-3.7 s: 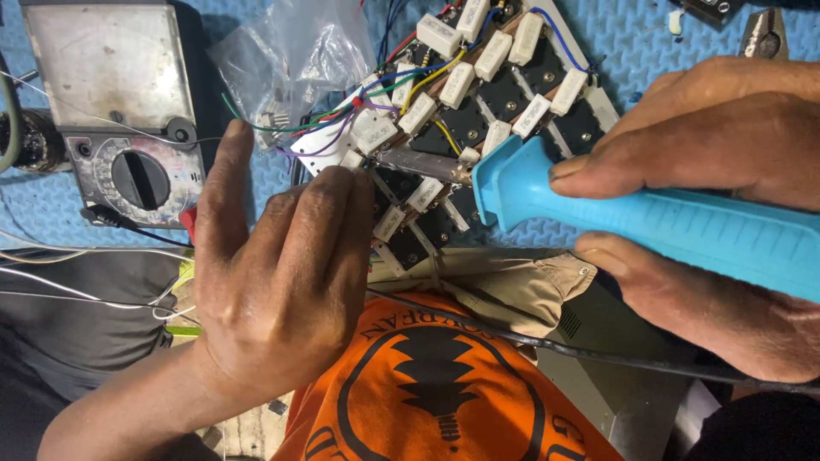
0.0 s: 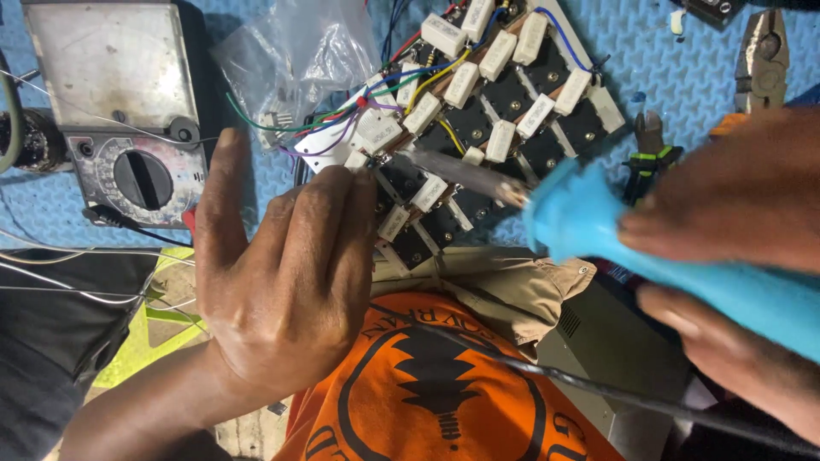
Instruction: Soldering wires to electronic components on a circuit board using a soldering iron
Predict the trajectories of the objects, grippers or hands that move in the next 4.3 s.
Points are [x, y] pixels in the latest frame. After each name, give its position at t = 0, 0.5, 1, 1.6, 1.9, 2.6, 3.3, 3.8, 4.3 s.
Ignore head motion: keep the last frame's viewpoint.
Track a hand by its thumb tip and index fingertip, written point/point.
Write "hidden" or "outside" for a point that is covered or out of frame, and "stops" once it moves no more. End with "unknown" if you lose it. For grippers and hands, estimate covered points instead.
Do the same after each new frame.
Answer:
blue-handled soldering iron: [596, 224] [699, 310] [683, 272] [667, 265] [670, 255] [685, 207] [685, 218] [668, 240] [681, 215]
left hand: [364, 186]/[361, 187] [350, 203]/[353, 185] [355, 191]/[354, 181] [355, 196]/[355, 186] [357, 205]/[355, 193] [359, 188]/[363, 189] [358, 179]/[366, 193] [344, 183]/[351, 179] [337, 190]/[346, 183]
right hand: [644, 287]/[639, 237] [778, 345]/outside [698, 329]/[690, 307] [650, 312]/[631, 322] unknown

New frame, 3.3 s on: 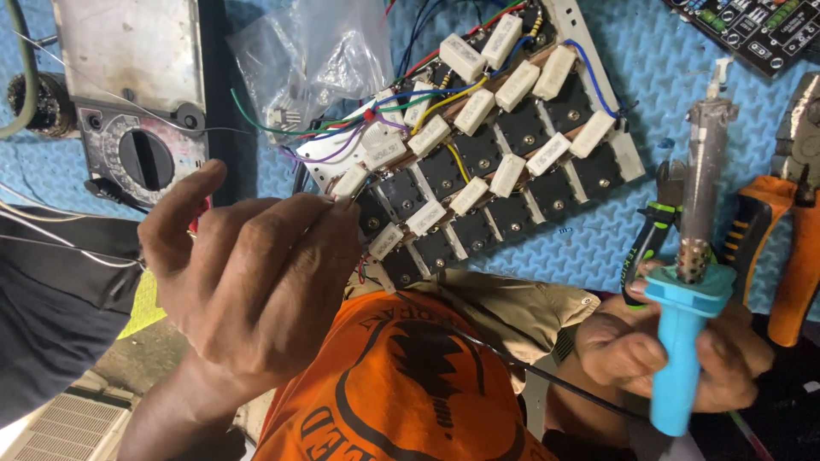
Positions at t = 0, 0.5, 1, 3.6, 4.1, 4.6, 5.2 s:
blue-handled soldering iron: [689, 279] [661, 310] [687, 272] hidden hidden [577, 210] [562, 214]
left hand: [342, 204]/[349, 218] [322, 212]/[335, 204] [317, 215]/[330, 207] [330, 205]/[335, 205] [333, 207]/[338, 206] [332, 218]/[334, 206] [321, 238]/[331, 217]
right hand: [655, 359]/[639, 306] [699, 408]/[711, 329] [776, 338]/[787, 303] unknown

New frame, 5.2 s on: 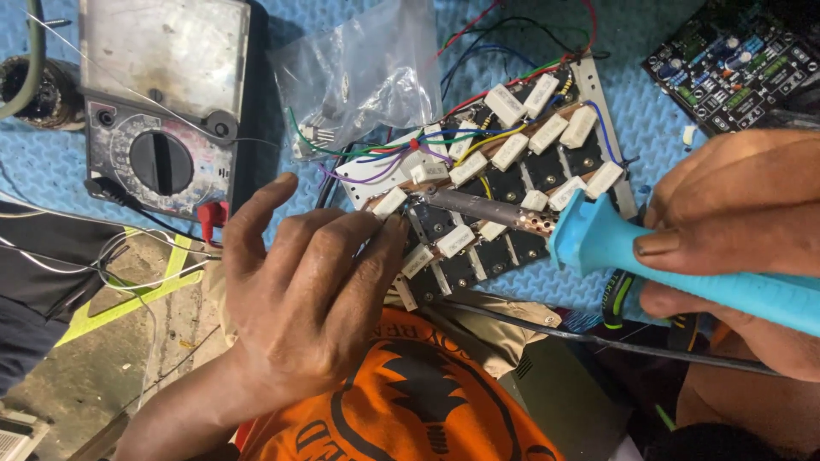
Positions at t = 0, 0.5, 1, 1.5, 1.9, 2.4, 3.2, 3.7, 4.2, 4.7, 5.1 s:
blue-handled soldering iron: [596, 234] [654, 252] [649, 235] [621, 239] [594, 232] [586, 230] [582, 231] [599, 231] [588, 230] stops
left hand: [393, 243]/[398, 224] [388, 233]/[392, 221] [369, 249]/[389, 224] [385, 237]/[393, 222] [385, 243]/[396, 219] [384, 234]/[391, 222] [388, 242]/[397, 224] [386, 235]/[393, 224] [377, 250]/[388, 227] stops
right hand: [646, 308]/[653, 257] [724, 357]/[730, 298] [713, 336]/[713, 255] [684, 315]/[684, 249] [653, 312]/[641, 247] [638, 310]/[633, 242] [638, 310]/[625, 242] [690, 307]/[653, 233] [680, 311]/[642, 239] [642, 312]/[627, 242] [657, 310]/[632, 243]

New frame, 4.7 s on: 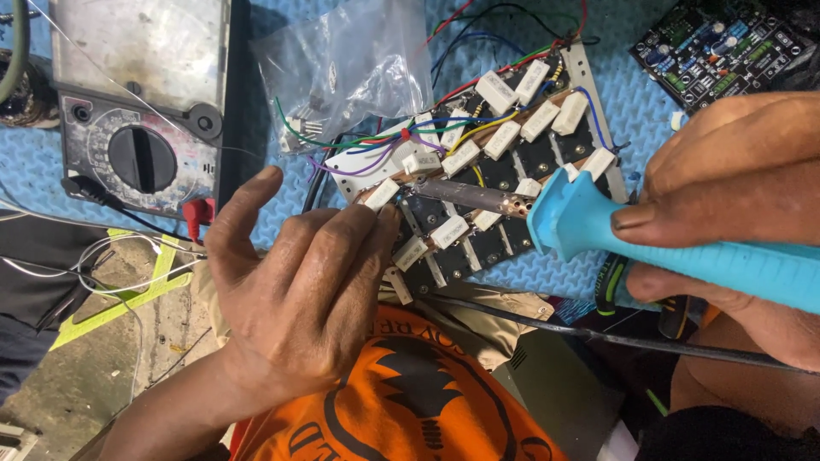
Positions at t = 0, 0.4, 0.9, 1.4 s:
right hand: [638, 295]/[623, 225] [653, 293]/[628, 227] [653, 296]/[637, 232] [700, 277]/[640, 215]

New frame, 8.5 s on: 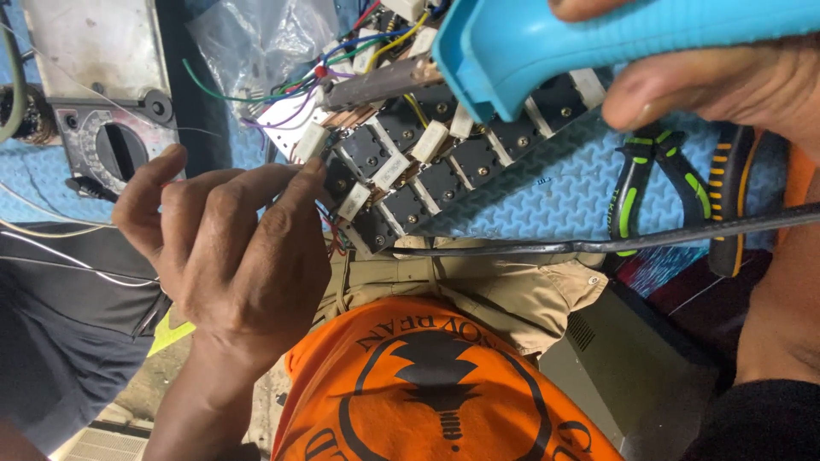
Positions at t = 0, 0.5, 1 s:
left hand: [294, 166]/[322, 172] [296, 180]/[322, 164] [285, 184]/[316, 160]
right hand: [628, 129]/[621, 108] [641, 135]/[612, 94] [676, 125]/[640, 100]

